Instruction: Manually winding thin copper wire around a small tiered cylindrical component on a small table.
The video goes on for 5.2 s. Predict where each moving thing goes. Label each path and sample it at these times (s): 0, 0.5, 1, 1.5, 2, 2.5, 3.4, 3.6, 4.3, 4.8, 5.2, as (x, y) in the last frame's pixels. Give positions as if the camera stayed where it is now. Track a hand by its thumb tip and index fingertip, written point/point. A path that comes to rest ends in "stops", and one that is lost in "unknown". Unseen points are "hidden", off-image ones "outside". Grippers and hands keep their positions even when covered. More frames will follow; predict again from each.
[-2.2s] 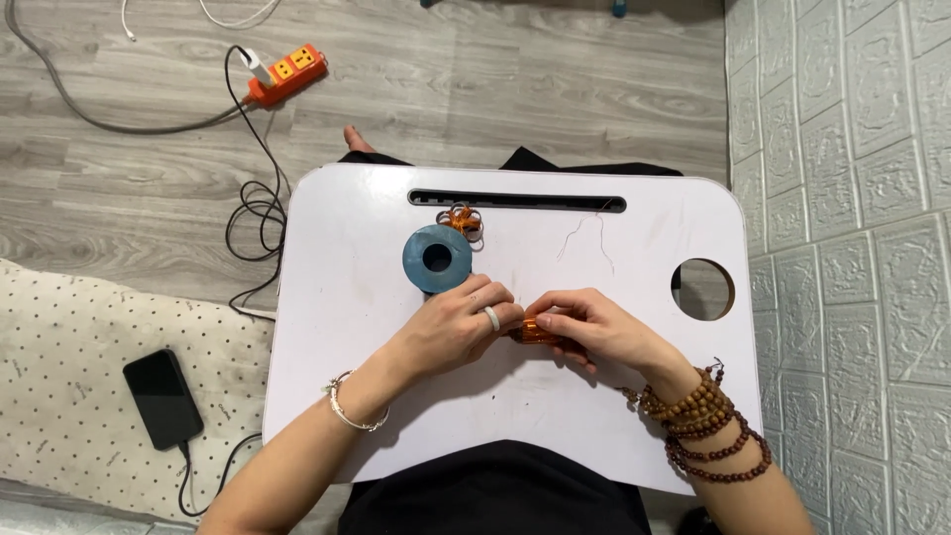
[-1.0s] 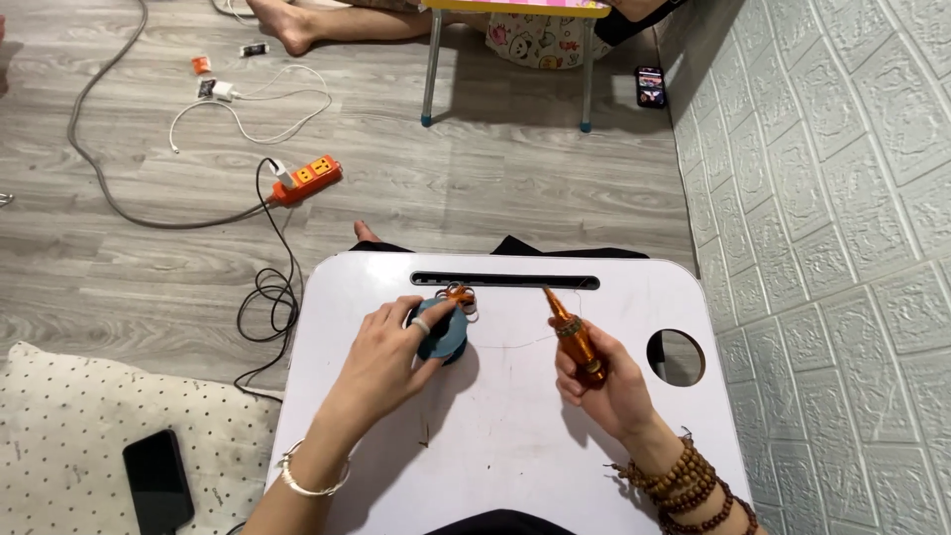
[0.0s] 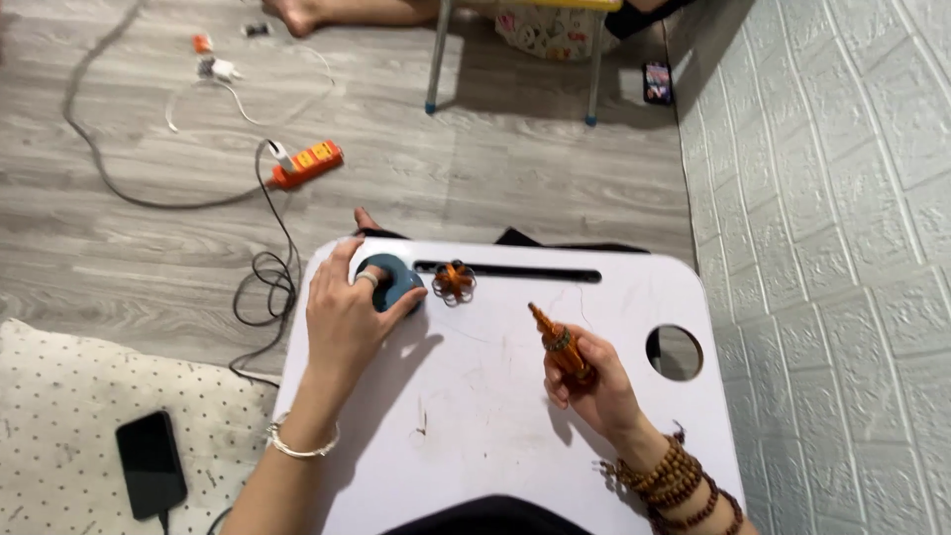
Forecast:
tiered copper-wound cylindrical component: (562, 348) (577, 346) (602, 335) (608, 333) (563, 352) (548, 359) (534, 374) (533, 392) (532, 410) (539, 408) (536, 397)
blue spool of copper wire: (388, 285) (379, 271) (397, 276) (411, 277) stops
left hand: (423, 289)/(385, 280) (411, 262)/(374, 263) (400, 276)/(397, 246) (425, 267)/(402, 241) (518, 362)/(525, 357) (497, 342)/(500, 343) (506, 350)/(506, 354) (506, 356)/(503, 360) (509, 382)/(505, 378) (517, 394)/(510, 387) (518, 393)/(512, 387)
right hand: (583, 341)/(542, 326) (601, 341)/(557, 322) (623, 331)/(579, 320) (630, 327)/(581, 316) (577, 350)/(538, 344) (564, 360)/(533, 354) (549, 367)/(519, 379) (535, 377)/(508, 397) (530, 431)/(511, 411) (523, 432)/(514, 418) (525, 416)/(506, 399)

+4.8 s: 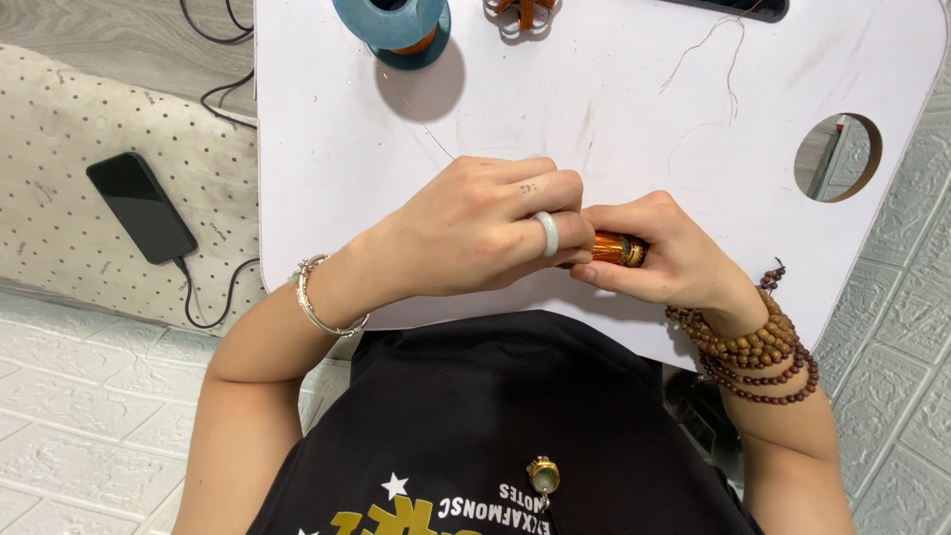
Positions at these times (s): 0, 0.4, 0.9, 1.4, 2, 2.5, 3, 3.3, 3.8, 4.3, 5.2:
tiered copper-wound cylindrical component: (606, 248) (604, 231) (611, 246) (606, 259) (598, 258) (591, 258) (591, 256) (597, 255) (590, 258) (595, 257) (671, 207)
left hand: (586, 244)/(575, 230) (590, 246)/(580, 234) (593, 243)/(585, 233) (589, 238)/(588, 229) (595, 239)/(595, 231) (597, 219)/(580, 214) (589, 215)/(582, 209) (583, 233)/(574, 221) (584, 221)/(575, 210) (583, 214)/(573, 208) (595, 193)/(620, 187)
right hand: (576, 277)/(565, 256) (583, 258)/(558, 226) (587, 266)/(568, 263) (586, 279)/(563, 266) (591, 240)/(561, 220) (583, 274)/(562, 243) (594, 280)/(585, 251) (596, 279)/(590, 245) (592, 283)/(582, 246) (590, 293)/(610, 225) (697, 225)/(690, 162)

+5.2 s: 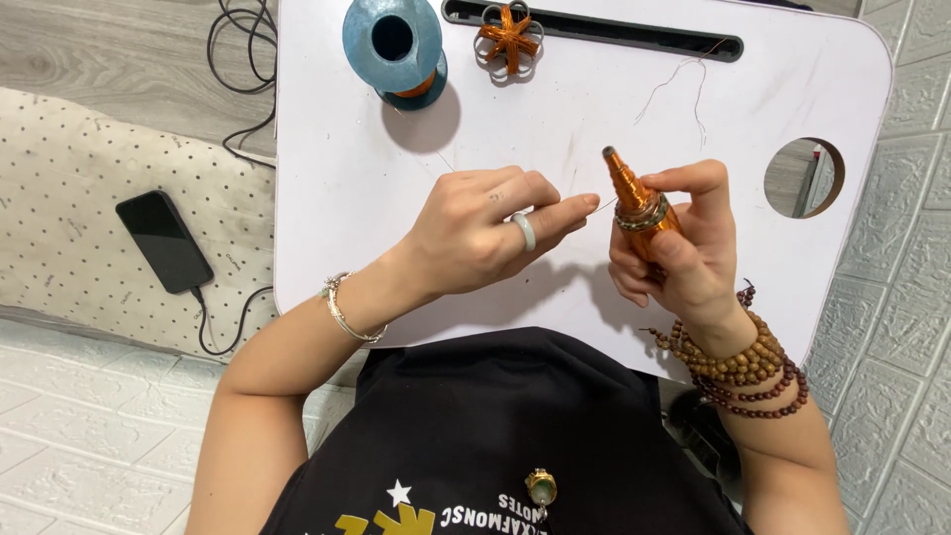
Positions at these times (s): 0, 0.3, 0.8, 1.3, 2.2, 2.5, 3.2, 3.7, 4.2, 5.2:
tiered copper-wound cylindrical component: (642, 217) (647, 212) (638, 216) (603, 204) (562, 303) (580, 262) (550, 177) (524, 84) (432, 83) (749, 164)
blue spool of copper wire: (395, 48) (395, 48) (395, 48) (395, 48) (395, 48) (395, 48) (395, 48) (395, 48) (387, 108) hidden
left hand: (571, 205)/(593, 199) (562, 201)/(600, 197) (571, 211)/(582, 215) (565, 201)/(576, 213) (554, 182)/(561, 181) (549, 148)/(565, 100) (562, 215)/(562, 167) (539, 138)/outside (463, 147)/outside unknown
right hand: (665, 233)/(656, 177) (687, 217)/(653, 176) (679, 218)/(647, 181) (620, 211)/(598, 179) (569, 333)/(541, 221) (583, 290)/(577, 226) (555, 217)/(586, 182) (570, 174)/(559, 161) (409, 126)/(387, 103) (820, 147)/(862, 72)

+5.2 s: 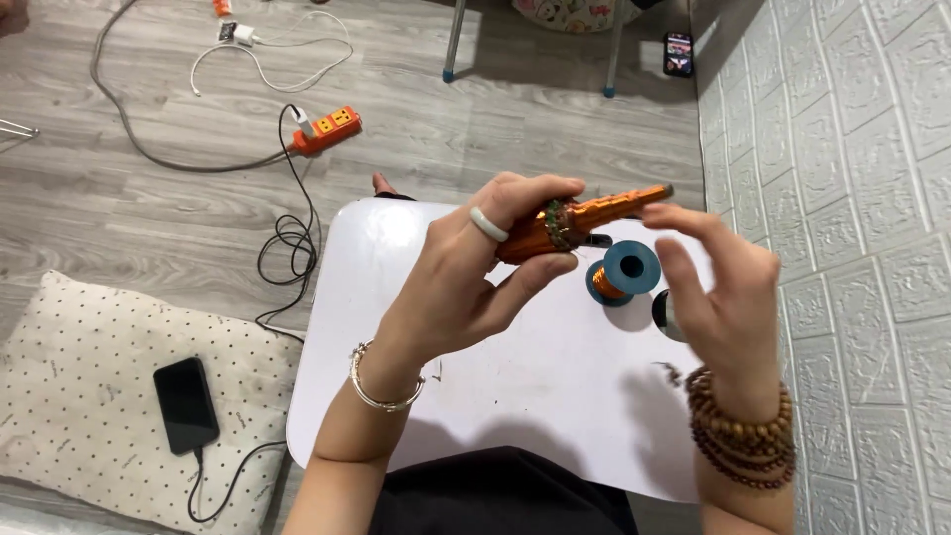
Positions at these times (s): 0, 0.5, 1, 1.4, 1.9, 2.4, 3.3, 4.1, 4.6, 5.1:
tiered copper-wound cylindrical component: (565, 226) (584, 227) (597, 241) (608, 255) (614, 257) (625, 267) (628, 277) (632, 302) (628, 286) (608, 249)
left hand: (575, 264)/(576, 185) (585, 263)/(582, 184) (597, 266)/(590, 199) (605, 273)/(604, 210) (605, 265)/(606, 214) (613, 266)/(617, 226) (618, 275)/(623, 239) (626, 312)/(634, 260) (622, 323)/(639, 239) (587, 273)/(631, 218)
right hand: (639, 255)/(641, 223) (600, 290)/(590, 293) (615, 298)/(630, 286) (646, 293)/(663, 287) (596, 329)/(609, 331) (662, 307)/(689, 295) (672, 329)/(689, 311) (665, 333)/(703, 306) (668, 317)/(695, 282) (642, 279)/(659, 272)

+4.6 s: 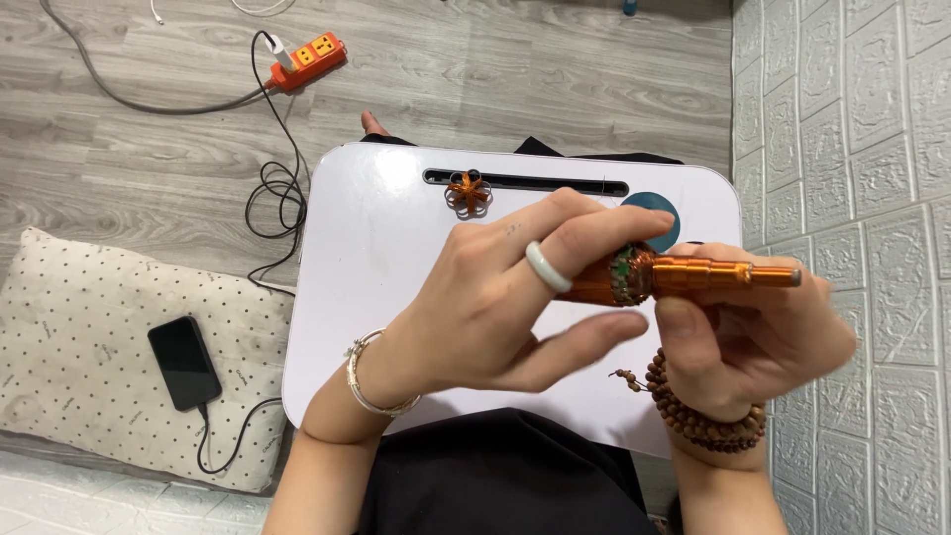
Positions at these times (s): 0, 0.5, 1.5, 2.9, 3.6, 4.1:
tiered copper-wound cylindrical component: (642, 276) (617, 232) (592, 235) (577, 305) (583, 226) (591, 223)
left hand: (634, 317)/(656, 223) (593, 261)/(644, 195) (595, 264)/(626, 216) (579, 321)/(561, 259) (578, 232)/(574, 183) (585, 227)/(589, 182)
right hand: (684, 303)/(714, 262) (654, 260)/(673, 252) (620, 279)/(642, 257) (591, 282)/(597, 281) (604, 252)/(596, 231) (603, 268)/(606, 261)

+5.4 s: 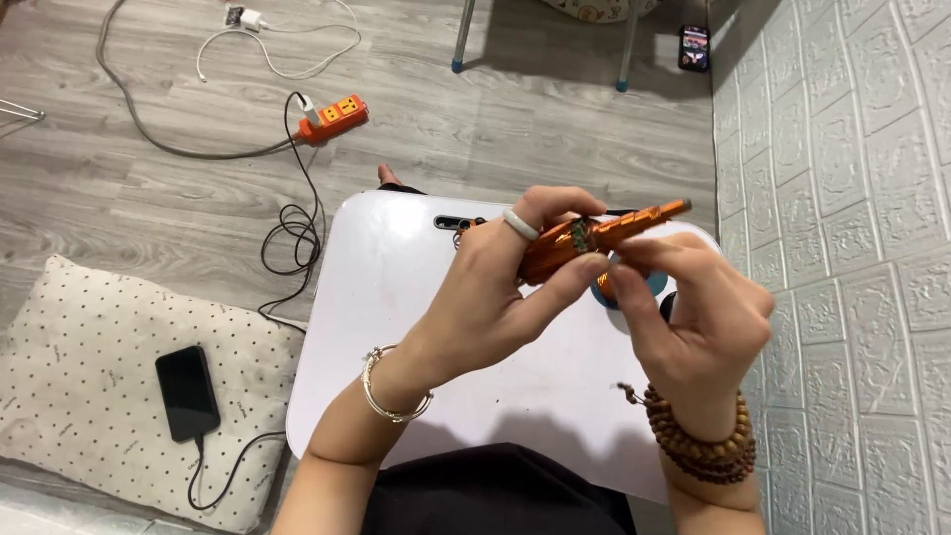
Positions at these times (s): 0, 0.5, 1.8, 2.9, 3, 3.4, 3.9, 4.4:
tiered copper-wound cylindrical component: (585, 239) (594, 238) (588, 272) (586, 255) (589, 245) (598, 238) (596, 235) (592, 248)
left hand: (599, 266)/(600, 212) (581, 256)/(612, 209) (596, 312)/(616, 257) (580, 254)/(568, 231) (581, 246)/(572, 215) (589, 250)/(596, 206) (599, 276)/(585, 203) (604, 292)/(584, 212)
right hand: (605, 275)/(625, 248) (610, 277)/(633, 268) (614, 298)/(627, 276) (604, 271)/(605, 261) (605, 269)/(607, 254) (607, 272)/(616, 266) (616, 286)/(627, 277) (620, 293)/(629, 280)

